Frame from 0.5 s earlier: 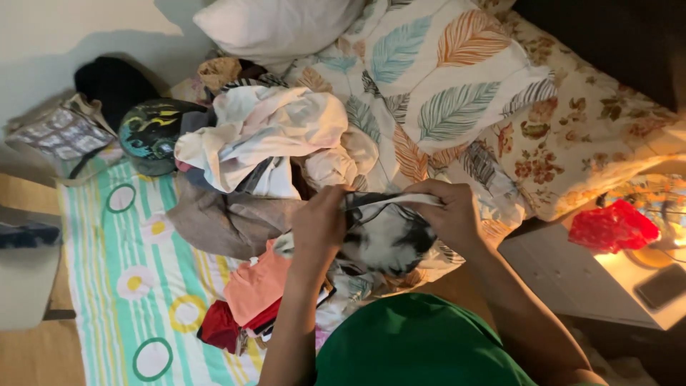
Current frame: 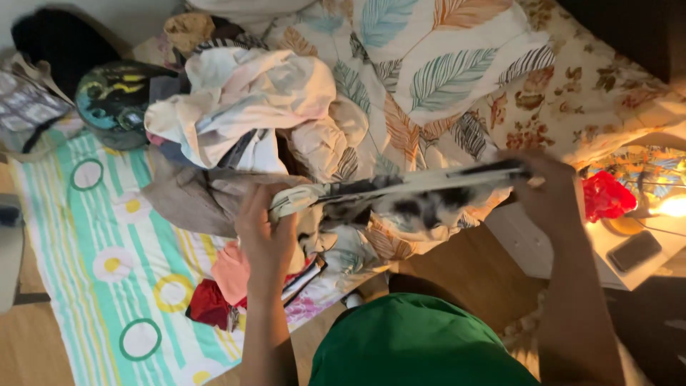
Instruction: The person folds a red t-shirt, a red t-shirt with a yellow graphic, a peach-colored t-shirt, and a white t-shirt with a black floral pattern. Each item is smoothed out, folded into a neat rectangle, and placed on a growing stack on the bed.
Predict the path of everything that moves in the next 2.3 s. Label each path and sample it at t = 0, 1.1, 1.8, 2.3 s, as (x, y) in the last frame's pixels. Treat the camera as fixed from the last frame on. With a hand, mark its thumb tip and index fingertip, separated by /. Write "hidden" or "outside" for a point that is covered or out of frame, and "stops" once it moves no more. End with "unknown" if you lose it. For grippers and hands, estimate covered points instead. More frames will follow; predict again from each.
white t-shirt with black floral pattern: (399, 200) (395, 114) (383, 206) (388, 201)
left hand: (292, 198)/(289, 189) (271, 184)/(266, 174) (363, 279)/(363, 272) (353, 247)/(331, 249)
right hand: (504, 185)/(495, 159) (557, 20)/(559, 24) (471, 214)/(466, 212) (458, 188)/(464, 192)

